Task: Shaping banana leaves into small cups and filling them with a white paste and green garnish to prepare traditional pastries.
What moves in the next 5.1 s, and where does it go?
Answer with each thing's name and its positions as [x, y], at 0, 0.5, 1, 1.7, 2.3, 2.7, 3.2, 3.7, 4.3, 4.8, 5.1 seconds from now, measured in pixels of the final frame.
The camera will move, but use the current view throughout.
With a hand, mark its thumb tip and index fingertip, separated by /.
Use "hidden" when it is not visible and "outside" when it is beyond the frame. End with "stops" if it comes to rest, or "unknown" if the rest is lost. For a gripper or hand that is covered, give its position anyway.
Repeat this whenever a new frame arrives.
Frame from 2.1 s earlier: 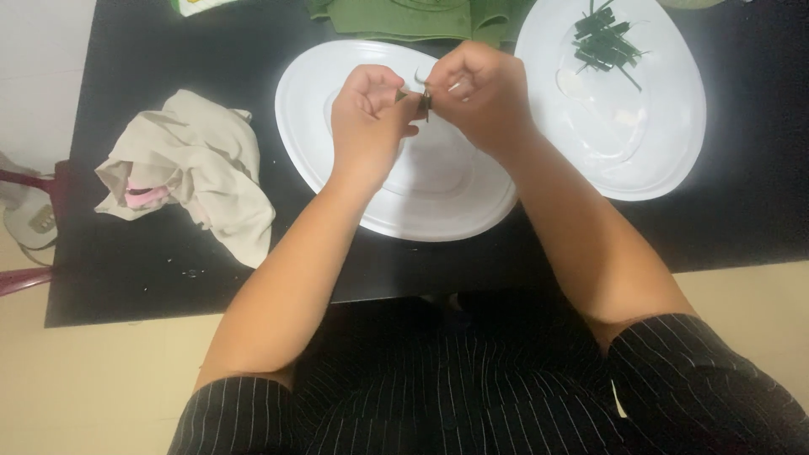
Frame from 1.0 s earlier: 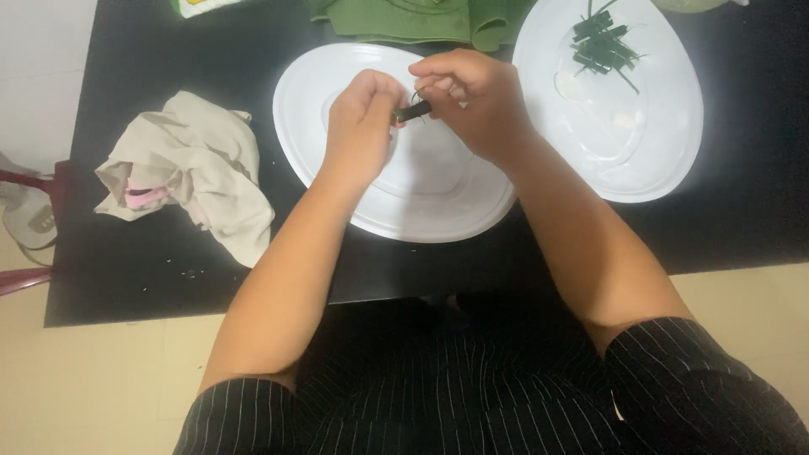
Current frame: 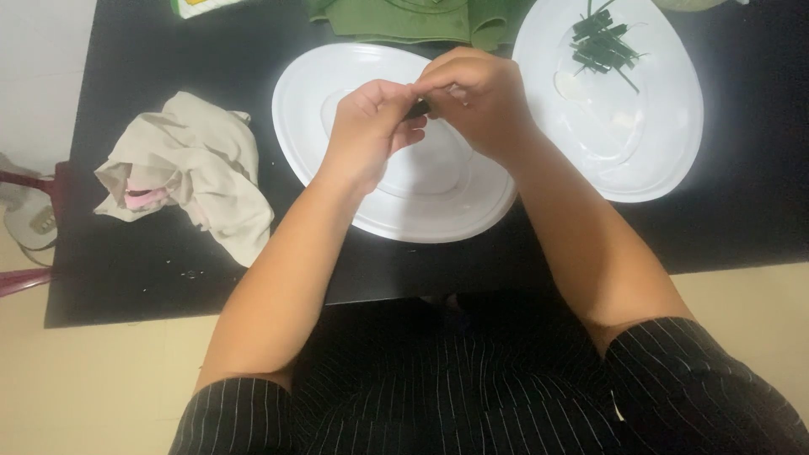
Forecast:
rolled, tied banana leaf parcel: [417, 109] [410, 96] [408, 99] [396, 83] [401, 81] [412, 83] [423, 81] [426, 95] [423, 94] [421, 92] [409, 85]
left hand: [411, 88]/[414, 100] [397, 81]/[401, 89] [398, 81]/[401, 93] [380, 72]/[385, 81] [380, 76]/[384, 84] [394, 80]/[396, 90] [401, 82]/[404, 89] [414, 91]/[422, 111] [406, 96]/[408, 101] [400, 98]/[403, 100] [388, 98]/[388, 98]
right hand: [429, 87]/[412, 91] [421, 92]/[417, 65] [420, 84]/[417, 87] [435, 73]/[435, 76] [443, 76]/[431, 72] [414, 93]/[415, 108] [437, 72]/[440, 87] [434, 81]/[449, 96] [437, 82]/[437, 94] [443, 82]/[439, 92] [457, 48]/[457, 54]

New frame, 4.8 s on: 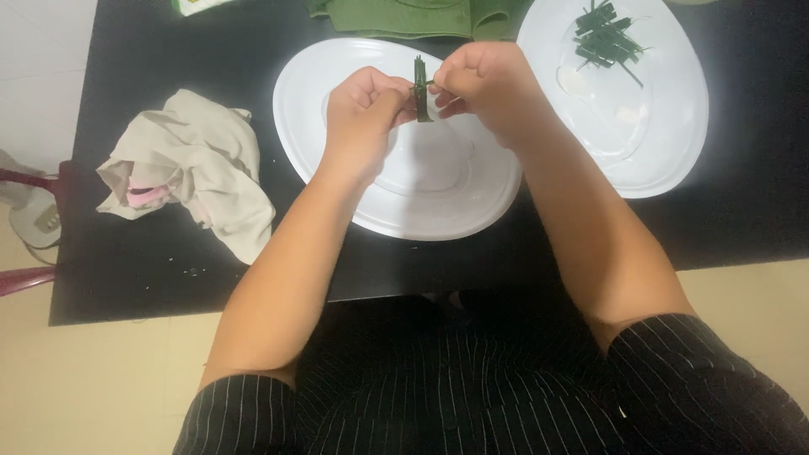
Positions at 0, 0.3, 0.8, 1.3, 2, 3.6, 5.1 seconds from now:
rolled, tied banana leaf parcel: [421, 88] [409, 81] [437, 83] [639, 7] hidden hidden hidden
small square of banana leaf: hidden hidden hidden hidden hidden [410, 77] [399, 96]
left hand: [399, 94]/[402, 96] [388, 94]/[388, 95] [413, 92]/[416, 97] [402, 86]/[408, 98] [396, 82]/[407, 95] [393, 73]/[414, 65] [375, 84]/[389, 80]
right hand: [442, 78]/[439, 88] [456, 43]/[457, 49] [437, 78]/[445, 85] [646, 6]/[649, 10] outside [430, 80]/[428, 100] outside

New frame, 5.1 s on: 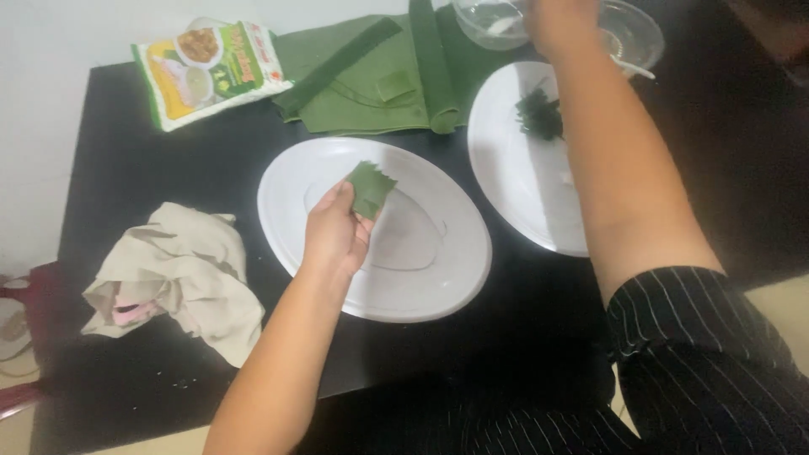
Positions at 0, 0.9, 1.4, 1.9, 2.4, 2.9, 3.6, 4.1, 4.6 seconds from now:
small square of banana leaf: [369, 190] [363, 183] [376, 187] [382, 188] [382, 189] [385, 191] [390, 209] [393, 219] [393, 219]
white plastic spoon: [518, 19] [407, 176] [427, 177] [415, 190] [419, 175] [432, 178] [490, 145] [612, 174] [579, 177]
left hand: [346, 183]/[358, 176] [346, 174]/[362, 160] [355, 182]/[376, 164] [357, 183]/[382, 168] [358, 182]/[381, 166] [360, 185]/[382, 170] [385, 200]/[376, 176] [377, 191]/[372, 165] [374, 190]/[378, 171]
right hand: [541, 11]/[542, 12] [428, 175]/[421, 170] [449, 168]/[444, 167] [436, 187]/[427, 185] [455, 166]/[442, 176] [471, 169]/[472, 184] [512, 147]/[498, 131] [638, 198]/[636, 190] [602, 188]/[603, 211]

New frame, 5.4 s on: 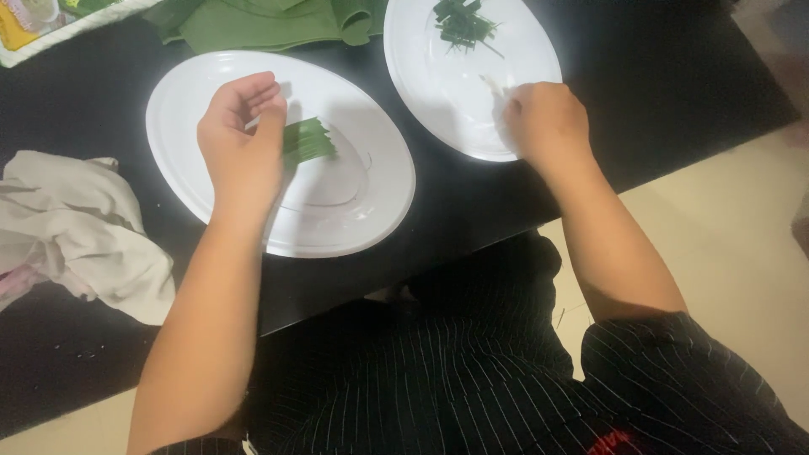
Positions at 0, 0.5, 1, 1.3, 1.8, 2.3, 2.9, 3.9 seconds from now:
white plastic spoon: [503, 92] [507, 93] [513, 82] [502, 75] [483, 114] [381, 103] [306, 71] [447, 87]
small lump of white dough: [489, 88] [489, 87] [484, 70] [479, 70] [461, 105] [356, 96] [278, 66] hidden
left hand: [273, 104]/[274, 80] [273, 104]/[275, 81] [283, 97]/[281, 82] [289, 105]/[295, 90] [294, 103]/[296, 90] [311, 114]/[321, 97] [235, 107]/[248, 72] [190, 117]/[291, 66]
right hand: [516, 101]/[516, 130] [516, 100]/[510, 114] [506, 89]/[503, 100] [502, 81]/[506, 96] [492, 109]/[518, 120] [390, 106]/[405, 127] [311, 79]/[325, 97] [281, 111]/[264, 72]

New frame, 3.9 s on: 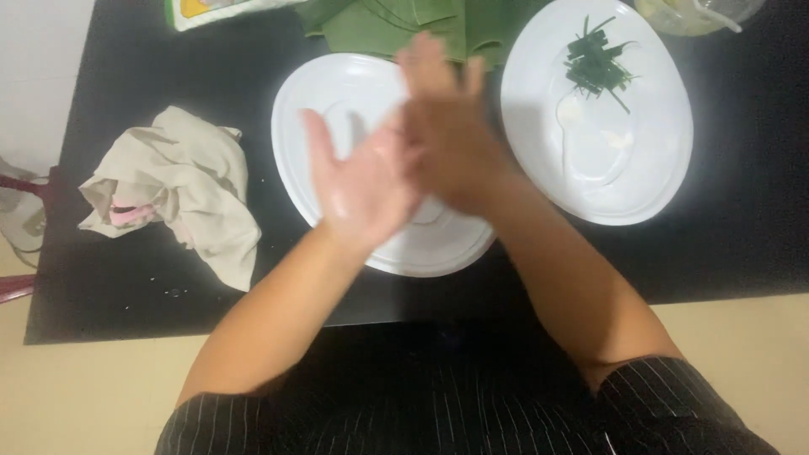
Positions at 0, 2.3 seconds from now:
left hand: [313, 115]/[415, 87] [385, 122]/[439, 93]
right hand: [394, 127]/[388, 87] [420, 123]/[397, 57]

